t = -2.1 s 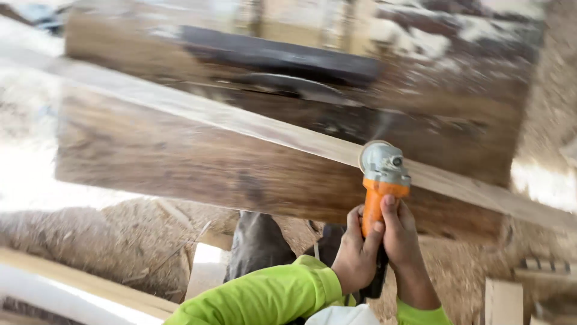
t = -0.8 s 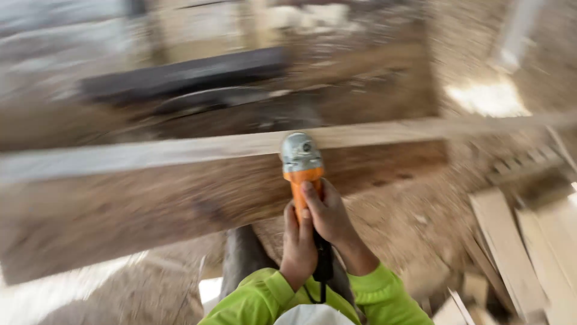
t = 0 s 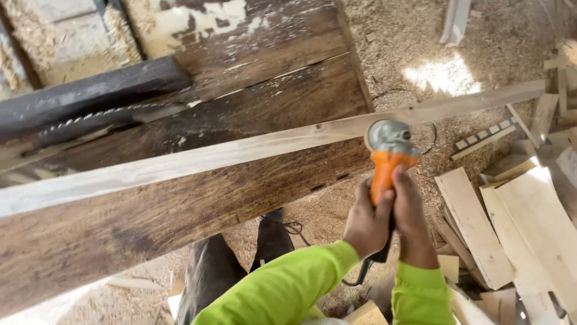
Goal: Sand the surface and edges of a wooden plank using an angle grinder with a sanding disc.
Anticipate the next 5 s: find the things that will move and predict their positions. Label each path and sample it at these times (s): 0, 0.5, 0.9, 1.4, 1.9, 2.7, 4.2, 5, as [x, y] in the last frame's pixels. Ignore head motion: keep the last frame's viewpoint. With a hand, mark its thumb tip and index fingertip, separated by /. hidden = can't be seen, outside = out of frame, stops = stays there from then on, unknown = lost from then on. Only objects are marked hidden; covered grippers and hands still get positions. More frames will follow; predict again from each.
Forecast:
orange angle grinder: [389, 173] [253, 214] [129, 239] outside outside outside [45, 231] outside
left hand: [389, 193]/[374, 183] [251, 241]/[247, 220] [117, 277]/[122, 253] outside outside outside outside/[26, 249] outside
right hand: [406, 167]/[383, 170] [260, 210]/[258, 212] [133, 232]/[145, 228] outside/[7, 249] outside outside [71, 220]/[82, 221] outside

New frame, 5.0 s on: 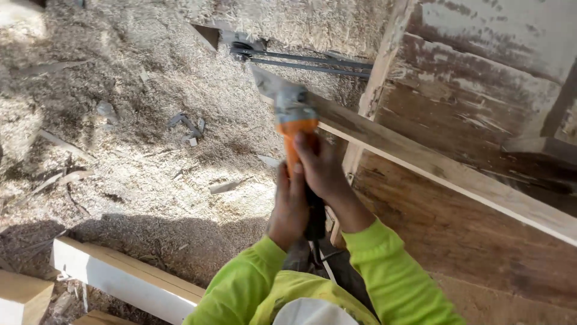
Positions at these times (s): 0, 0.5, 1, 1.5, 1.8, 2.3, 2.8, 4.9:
orange angle grinder: [300, 144] [388, 181] outside [440, 163] [436, 147] outside outside hidden
left hand: [298, 169]/[300, 163] [381, 202]/[376, 189] outside/[565, 242] [420, 188]/[417, 181] [420, 175]/[422, 172] outside/[574, 245] outside unknown
right hand: [300, 138]/[296, 146] [389, 175]/[374, 176] outside/[576, 234] [459, 162]/[438, 167] [454, 147]/[430, 153] outside outside [456, 324]/[446, 323]

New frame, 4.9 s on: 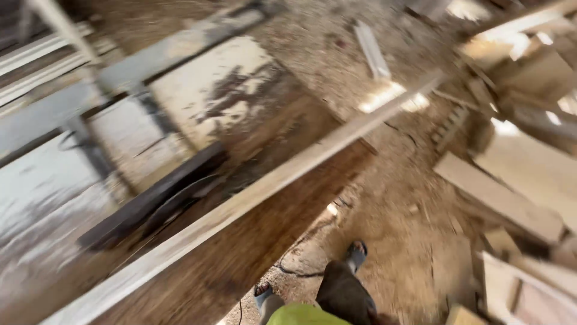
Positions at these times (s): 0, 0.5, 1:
right hand: [366, 312]/[369, 317] [399, 285]/[393, 283] [428, 221]/[423, 220]

